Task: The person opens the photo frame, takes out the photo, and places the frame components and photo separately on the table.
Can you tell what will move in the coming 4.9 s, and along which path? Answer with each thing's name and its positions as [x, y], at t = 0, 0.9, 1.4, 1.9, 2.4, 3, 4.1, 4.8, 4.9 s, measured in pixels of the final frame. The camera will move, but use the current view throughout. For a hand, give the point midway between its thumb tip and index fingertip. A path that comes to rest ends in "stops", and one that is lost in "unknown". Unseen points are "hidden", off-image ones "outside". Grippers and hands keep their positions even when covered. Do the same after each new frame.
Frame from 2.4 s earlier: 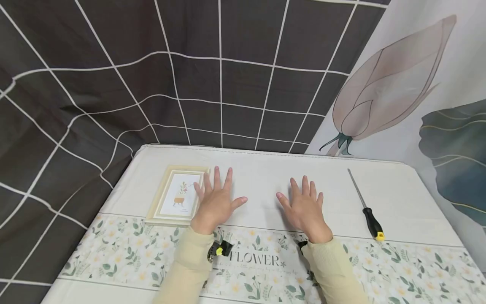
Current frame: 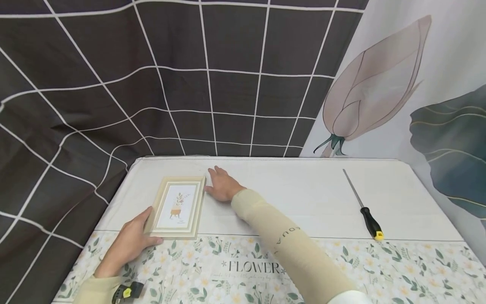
cream photo frame: [178, 205] [177, 206] [182, 205] [190, 203] [201, 201] [214, 199] [239, 199] [247, 200] [248, 200]
left hand: [158, 224] [156, 227] [160, 223] [167, 221] [179, 218] [194, 215] [222, 214] [232, 215] [233, 215]
right hand: [210, 178] [204, 184] [208, 182] [214, 181] [225, 179] [238, 178] [260, 179] [268, 179] [269, 179]

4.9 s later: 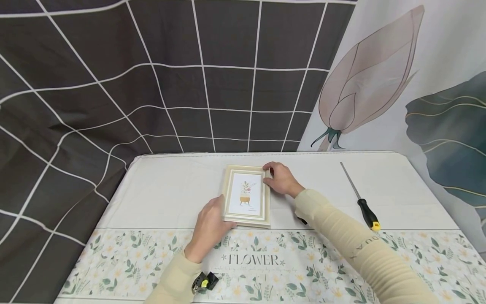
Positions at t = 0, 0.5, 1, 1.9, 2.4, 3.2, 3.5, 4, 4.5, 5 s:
cream photo frame: [246, 195] [248, 194] [248, 190] [247, 185] [248, 183] [250, 181] [251, 181] [256, 181] [258, 179] [256, 177]
left hand: [232, 210] [233, 207] [231, 204] [230, 196] [232, 191] [232, 186] [235, 188] [248, 195] [257, 201] [257, 201]
right hand: [267, 174] [269, 172] [271, 170] [272, 165] [272, 167] [270, 170] [270, 170] [271, 167] stops

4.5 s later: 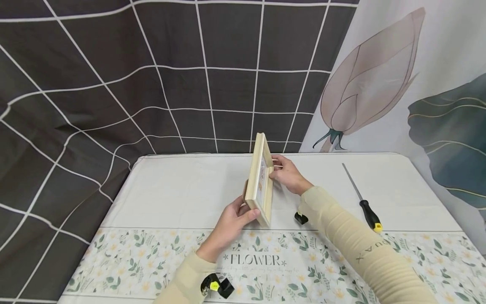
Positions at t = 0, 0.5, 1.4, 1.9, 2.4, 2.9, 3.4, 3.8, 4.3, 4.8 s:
left hand: [259, 201] [259, 201] [255, 207] [252, 209] [251, 208] [250, 207] stops
right hand: [272, 167] [270, 166] [274, 143] [272, 144] [275, 142] [280, 140] [283, 141] [285, 144] [289, 147] [289, 152]

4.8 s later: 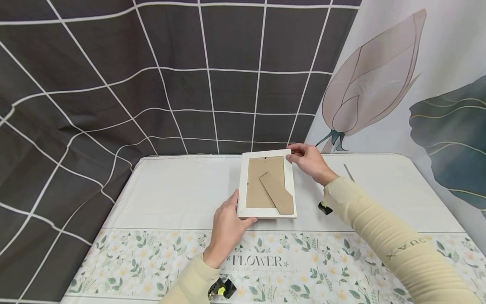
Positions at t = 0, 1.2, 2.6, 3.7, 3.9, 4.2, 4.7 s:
cream photo frame: [267, 184] [269, 192] [270, 196] stops
screwdriver with black and yellow handle: [350, 174] [350, 174] [350, 174] [350, 174] [350, 174] [350, 174] [359, 201]
left hand: [250, 204] [254, 211] [256, 214] [257, 201] stops
right hand: [290, 153] [289, 168] [288, 171] [311, 170] [323, 177] [350, 194] [375, 212]

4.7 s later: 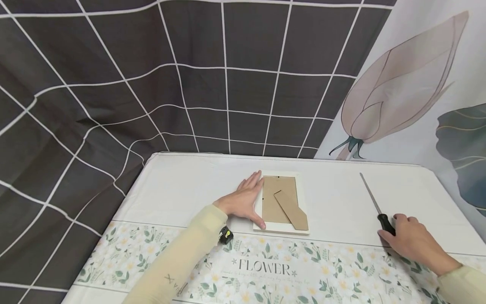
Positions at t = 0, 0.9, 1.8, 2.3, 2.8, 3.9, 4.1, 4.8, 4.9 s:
screwdriver with black and yellow handle: [381, 215] [377, 212] [373, 205] [346, 203] [318, 204] [291, 200] [292, 203] stops
right hand: [394, 225] [394, 224] [394, 213] [377, 212] [351, 215] [319, 215] stops

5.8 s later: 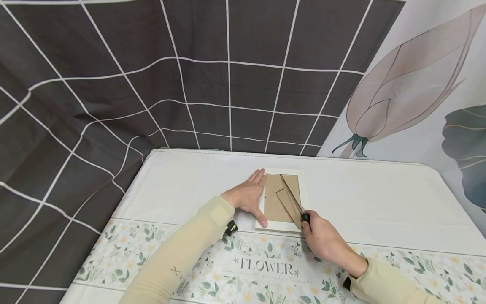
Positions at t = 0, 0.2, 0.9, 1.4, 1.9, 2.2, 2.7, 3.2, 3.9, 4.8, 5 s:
screwdriver with black and yellow handle: [302, 213] [302, 214] [302, 214] [303, 214] [303, 213] [302, 213] [303, 211] [303, 211] [313, 200] [292, 170] [287, 170]
right hand: [310, 218] [309, 218] [309, 219] [309, 218] [309, 218] [309, 217] [309, 216] [309, 215] [319, 215] [303, 174] [298, 174]

